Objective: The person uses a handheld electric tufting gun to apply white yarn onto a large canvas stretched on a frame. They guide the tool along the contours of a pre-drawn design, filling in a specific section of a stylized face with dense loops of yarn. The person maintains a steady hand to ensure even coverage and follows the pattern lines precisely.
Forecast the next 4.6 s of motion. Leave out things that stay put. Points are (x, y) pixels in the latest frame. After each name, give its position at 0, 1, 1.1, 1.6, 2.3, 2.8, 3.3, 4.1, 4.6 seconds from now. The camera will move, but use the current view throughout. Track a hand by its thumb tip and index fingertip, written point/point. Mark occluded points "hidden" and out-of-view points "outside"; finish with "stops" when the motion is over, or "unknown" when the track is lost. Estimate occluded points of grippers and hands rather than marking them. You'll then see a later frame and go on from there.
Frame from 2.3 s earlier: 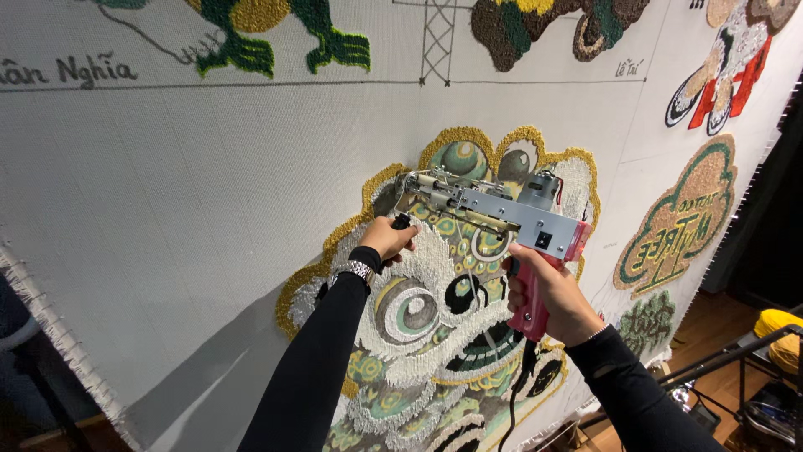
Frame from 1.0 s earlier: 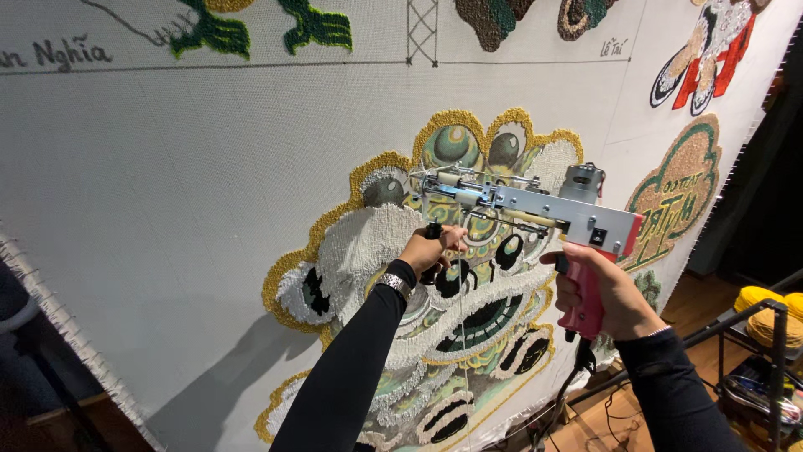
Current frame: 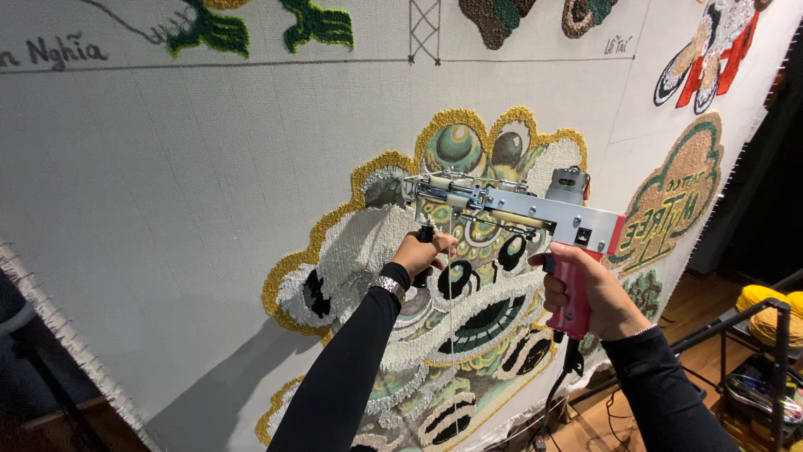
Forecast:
pink and silver tufting gun: (547, 216) (509, 195) (505, 198) (504, 196) (511, 200) (557, 211) (564, 211) (548, 213) (530, 210)
left hand: (450, 238)/(454, 244) (417, 226)/(408, 231) (408, 229)/(393, 234) (401, 215)/(385, 219) (406, 215)/(393, 219) (463, 221)/(463, 223) (462, 227)/(467, 228) (453, 238)/(451, 252) (443, 229)/(443, 234)
right hand: (557, 247)/(532, 262) (508, 225)/(497, 239) (502, 227)/(493, 241) (499, 225)/(496, 240) (508, 229)/(497, 244) (568, 248)/(537, 257) (577, 249)/(545, 259) (554, 246)/(527, 259) (531, 243)/(512, 255)

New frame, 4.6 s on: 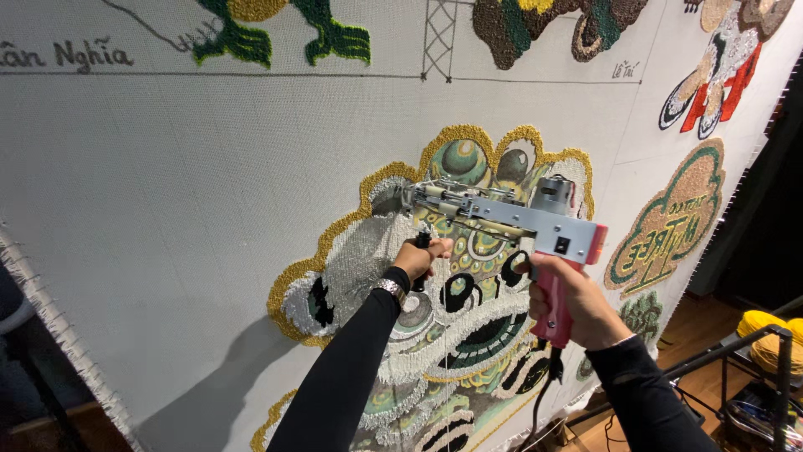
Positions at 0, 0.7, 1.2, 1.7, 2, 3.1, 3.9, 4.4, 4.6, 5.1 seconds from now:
pink and silver tufting gun: (534, 226) (512, 217) (514, 218) (524, 220) (556, 230) (549, 241) (519, 225) (517, 217) stops
left hand: (448, 242)/(447, 246) (424, 221)/(421, 228) (422, 221)/(418, 226) (433, 222)/(429, 237) (457, 231)/(459, 225) (455, 250)/(453, 252) (430, 233)/(427, 237) (425, 225)/(420, 239) (426, 224)/(422, 240) (423, 221)/(420, 225)
right hand: (537, 258)/(517, 270) (507, 250)/(505, 266) (509, 247)/(504, 263) (521, 251)/(507, 262) (562, 265)/(534, 273) (557, 272)/(530, 284) (519, 254)/(505, 266) (515, 245)/(507, 261) stops

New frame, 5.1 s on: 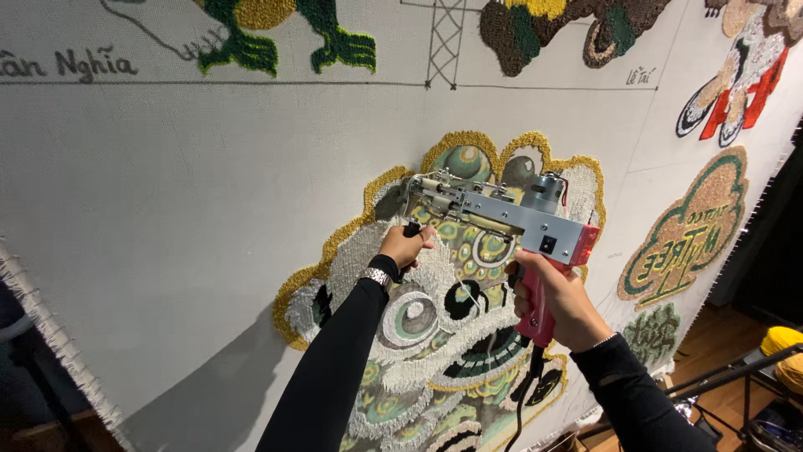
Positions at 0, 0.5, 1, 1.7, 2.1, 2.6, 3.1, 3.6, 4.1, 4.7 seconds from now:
pink and silver tufting gun: (526, 225) (543, 232) (575, 250) (567, 257) (565, 257) (559, 253) (530, 239) (514, 231) (516, 230) (520, 229)
left hand: (431, 227)/(427, 231) (451, 230)/(449, 222) (478, 252)/(475, 253) (470, 262)/(472, 270) (469, 263)/(465, 267) (466, 261)/(461, 260) (442, 241)/(435, 254) (416, 241)/(405, 255) (417, 234)/(406, 247) (420, 229)/(408, 243)
right hand: (521, 255)/(514, 271) (546, 264)/(520, 273) (584, 288)/(552, 293) (575, 293)/(543, 302) (571, 291)/(540, 301) (563, 289)/(534, 299) (529, 272)/(513, 284) (509, 263)/(508, 273) stops

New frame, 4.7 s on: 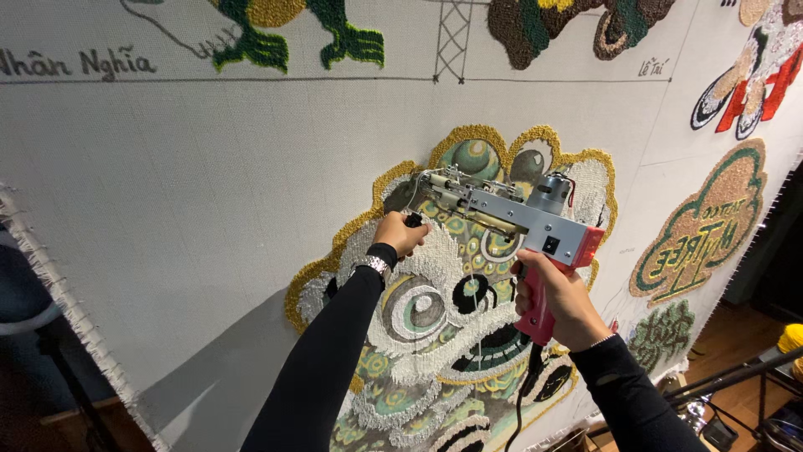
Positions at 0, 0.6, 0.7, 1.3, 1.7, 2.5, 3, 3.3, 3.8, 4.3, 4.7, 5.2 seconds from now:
pink and silver tufting gun: (531, 226) (545, 230) (554, 233) (589, 257) (588, 260) (575, 259) (570, 257) (562, 253) (541, 244) (528, 238) stops
left hand: (430, 226)/(418, 241) (448, 231)/(442, 238) (461, 232)/(452, 225) (490, 256)/(487, 254) (486, 254)/(490, 255) (474, 269)/(472, 275) (474, 266)/(471, 276) (470, 262)/(469, 265) (445, 258)/(433, 260) (418, 248)/(407, 256) (416, 247)/(405, 253) (416, 242)/(407, 247)
right hand: (523, 255)/(517, 270) (542, 264)/(521, 272) (554, 269)/(528, 274) (595, 297)/(561, 297) (595, 301)/(560, 304) (579, 296)/(552, 306) (573, 290)/(552, 303) (565, 287)/(536, 298) (537, 274)/(522, 285) (520, 272)/(517, 287) (520, 268)/(513, 282) (519, 262)/(510, 277)

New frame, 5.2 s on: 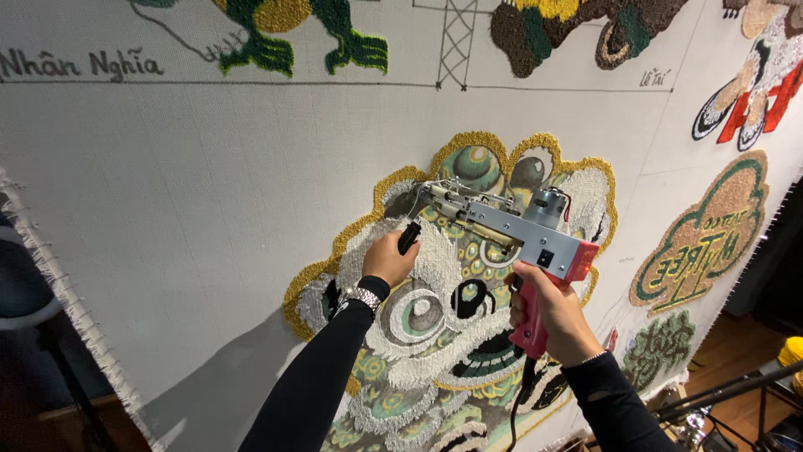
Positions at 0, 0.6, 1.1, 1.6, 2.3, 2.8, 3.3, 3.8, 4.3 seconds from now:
pink and silver tufting gun: (527, 237) (530, 232) (531, 232) (565, 245) (594, 282) (587, 291) (573, 281) (569, 277) (557, 265)
left hand: (418, 244)/(409, 249) (420, 240)/(409, 246) (421, 238)/(410, 244) (465, 250)/(455, 248) (493, 269)/(498, 271) (484, 278)/(486, 278) (472, 291)/(468, 292) (468, 292)/(462, 294) (468, 276)/(464, 276)
right hand: (521, 266)/(512, 280) (523, 263)/(516, 278) (524, 263)/(516, 278) (564, 280)/(537, 284) (600, 321)/(566, 319) (589, 331)/(554, 327) (573, 316)/(544, 320) (569, 313)/(543, 318) (558, 297)/(533, 306)

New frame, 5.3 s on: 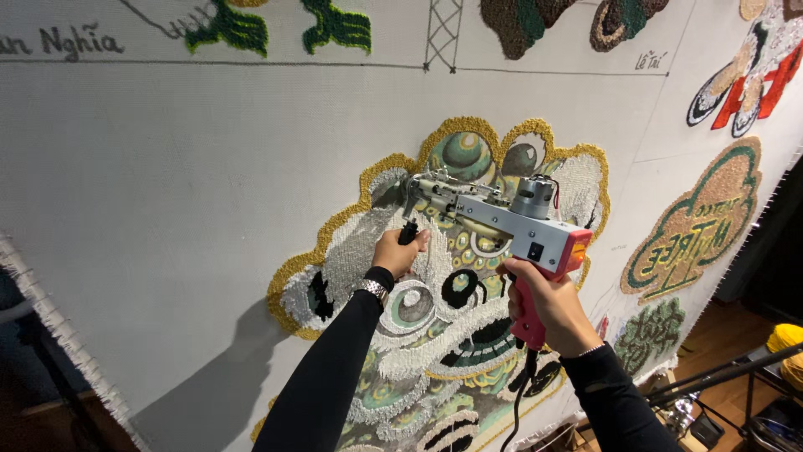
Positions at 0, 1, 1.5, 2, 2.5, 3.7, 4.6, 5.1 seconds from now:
pink and silver tufting gun: (518, 230) (525, 225) (529, 229) (574, 247) (586, 261) (564, 267) (516, 249) (513, 244)
left hand: (428, 232)/(420, 250) (427, 226)/(417, 248) (430, 226)/(420, 246) (478, 243)/(482, 240) (477, 258)/(479, 259) (467, 277)/(465, 276) (431, 249)/(424, 264) (425, 240)/(416, 258)
right hand: (513, 264)/(507, 276) (522, 257)/(517, 265) (524, 262)/(514, 272) (577, 288)/(556, 294) (589, 302)/(555, 304) (569, 303)/(538, 309) (512, 284)/(504, 292) (507, 277)/(498, 284)

